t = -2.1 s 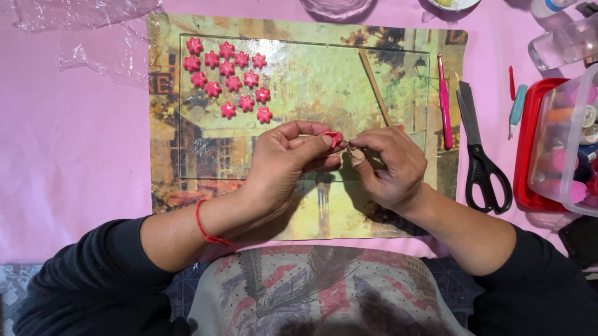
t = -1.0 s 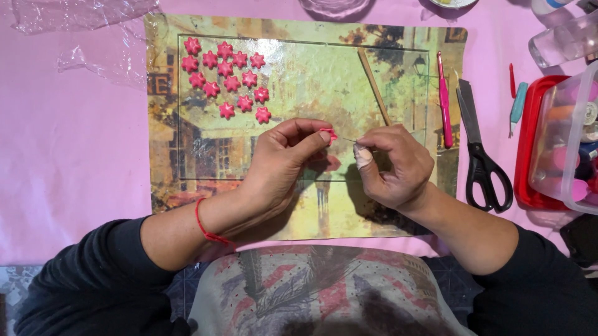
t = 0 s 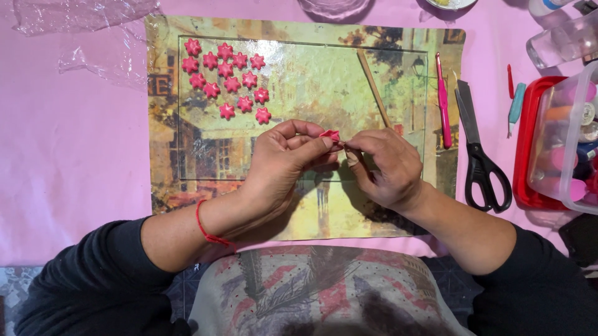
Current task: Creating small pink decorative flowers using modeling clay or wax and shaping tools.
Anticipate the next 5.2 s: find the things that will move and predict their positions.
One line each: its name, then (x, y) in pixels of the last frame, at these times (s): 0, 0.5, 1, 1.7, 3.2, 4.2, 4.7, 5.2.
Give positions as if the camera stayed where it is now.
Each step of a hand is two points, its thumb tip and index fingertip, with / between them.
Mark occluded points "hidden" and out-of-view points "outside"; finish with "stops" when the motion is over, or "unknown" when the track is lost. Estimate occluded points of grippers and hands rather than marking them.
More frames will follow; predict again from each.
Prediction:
left hand: (330, 138)/(322, 133) (331, 139)/(323, 133) (332, 140)/(323, 135) (333, 141)/(324, 135) (331, 139)/(327, 133) (333, 140)/(329, 132) (332, 141)/(329, 132) (333, 139)/(331, 126)
right hand: (344, 151)/(348, 143) (346, 151)/(348, 145) (345, 148)/(348, 144) (345, 144)/(347, 144) (352, 155)/(353, 145) (344, 149)/(348, 142) (344, 146)/(347, 143) (358, 153)/(359, 146)

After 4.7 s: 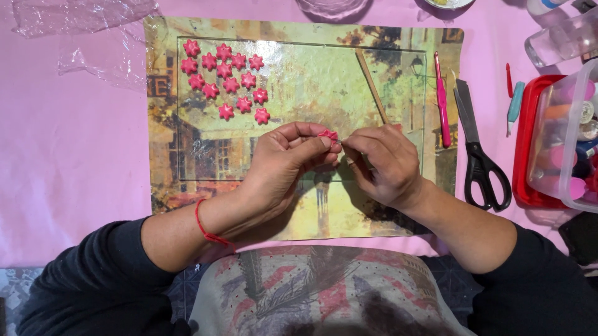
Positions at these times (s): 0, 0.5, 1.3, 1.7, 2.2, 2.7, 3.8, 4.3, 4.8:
right hand: (343, 146)/(346, 143) (357, 153)/(357, 146) (346, 151)/(349, 142) (344, 148)/(347, 141) (343, 147)/(345, 142) (355, 149)/(355, 140) (346, 151)/(349, 142) (345, 146)/(347, 140) (357, 146)/(357, 141)

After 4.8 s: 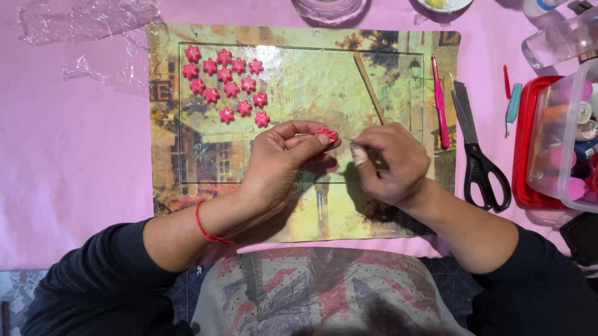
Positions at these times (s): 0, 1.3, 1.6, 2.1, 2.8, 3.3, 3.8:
pink clay flower: (327, 135) (327, 136) (328, 139) (332, 142) (333, 143) (334, 143) (337, 145)
needle tool with cream handle: (354, 145) (435, 113) stops
flat metal cutter blade: (464, 112) (463, 108) (487, 88) (424, 103) (404, 111) (386, 132) (383, 155)
left hand: (330, 139)/(327, 131) (329, 138)/(329, 129) (331, 140)/(330, 133) (334, 144)/(332, 136) (334, 145)/(334, 136) (335, 144)/(333, 135) (336, 146)/(337, 139)
right hand: (355, 149)/(355, 144) (486, 115)/(476, 104) (502, 89)/(503, 64) (430, 109)/(434, 98) (402, 105)/(408, 106) (371, 140)/(385, 123) (381, 158)/(385, 148)

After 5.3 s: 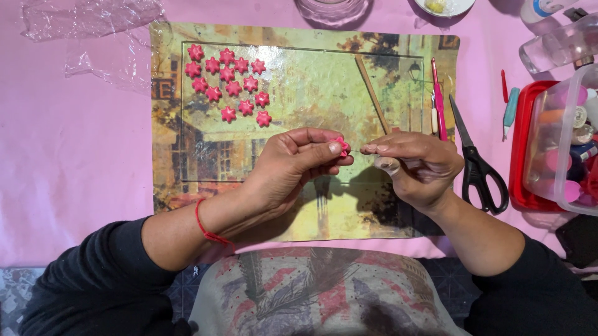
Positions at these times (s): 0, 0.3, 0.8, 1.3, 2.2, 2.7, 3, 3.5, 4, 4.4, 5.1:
flat metal cutter blade: (385, 156) (385, 155) (395, 142) (389, 143) (391, 144) (390, 153) (403, 135) (394, 141) (391, 146) (390, 152) (399, 137)
right hand: (373, 159)/(378, 152) (370, 161)/(375, 156) (390, 148)/(389, 143) (381, 146)/(381, 142) (378, 147)/(380, 142) (372, 158)/(377, 151) (388, 138)/(389, 133) (380, 146)/(380, 140) (376, 151)/(378, 145) (372, 158)/(375, 151) (381, 142)/(384, 136)

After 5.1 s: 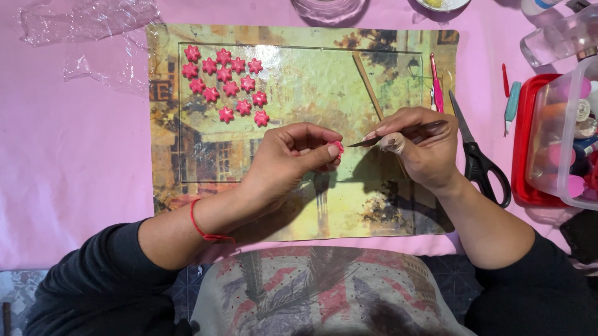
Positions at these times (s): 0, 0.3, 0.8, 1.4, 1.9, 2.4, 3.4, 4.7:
flat metal cutter blade: (396, 134) (393, 137) (393, 138) (388, 145) (390, 151) (394, 137) stops
left hand: (340, 150)/(338, 138) (340, 154)/(338, 139) (341, 155)/(338, 140) (340, 159)/(338, 144) stops
right hand: (378, 139)/(381, 134) (376, 143)/(378, 137) (374, 143)/(376, 137) (372, 152)/(374, 143) (372, 159)/(373, 152) (379, 143)/(382, 136) (377, 152)/(378, 144) (378, 147)/(380, 139)

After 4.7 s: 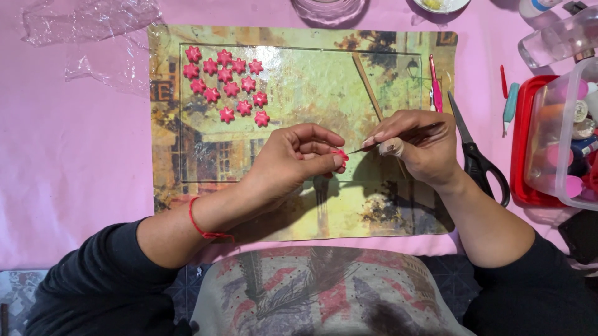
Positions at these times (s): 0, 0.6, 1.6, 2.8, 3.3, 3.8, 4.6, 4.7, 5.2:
pink clay flower: (341, 159) (342, 159) (338, 158) (320, 153) (320, 153) hidden hidden hidden hidden
flat metal cutter blade: (392, 139) (389, 141) (427, 103) hidden hidden (485, 90) stops
yellow clay in plastic wrap: (432, 4) (432, 4) (432, 4) outside (428, 27) (332, 152) (342, 144) (343, 146) (340, 140)
left hand: (341, 159)/(340, 142) (341, 160)/(339, 144) (339, 157)/(335, 146) (320, 141)/(324, 127) (330, 133)/(335, 112) (324, 123)/(341, 129) (328, 148)/(325, 159) (327, 149)/(327, 162) (337, 151)/(333, 148)
right hand: (378, 146)/(380, 138) (375, 149)/(378, 142) (408, 104)/(409, 102) outside (445, 13)/(440, 15) (351, 141)/(344, 142) (392, 135)/(377, 146) (390, 123)/(367, 116) (338, 138)/(338, 127)

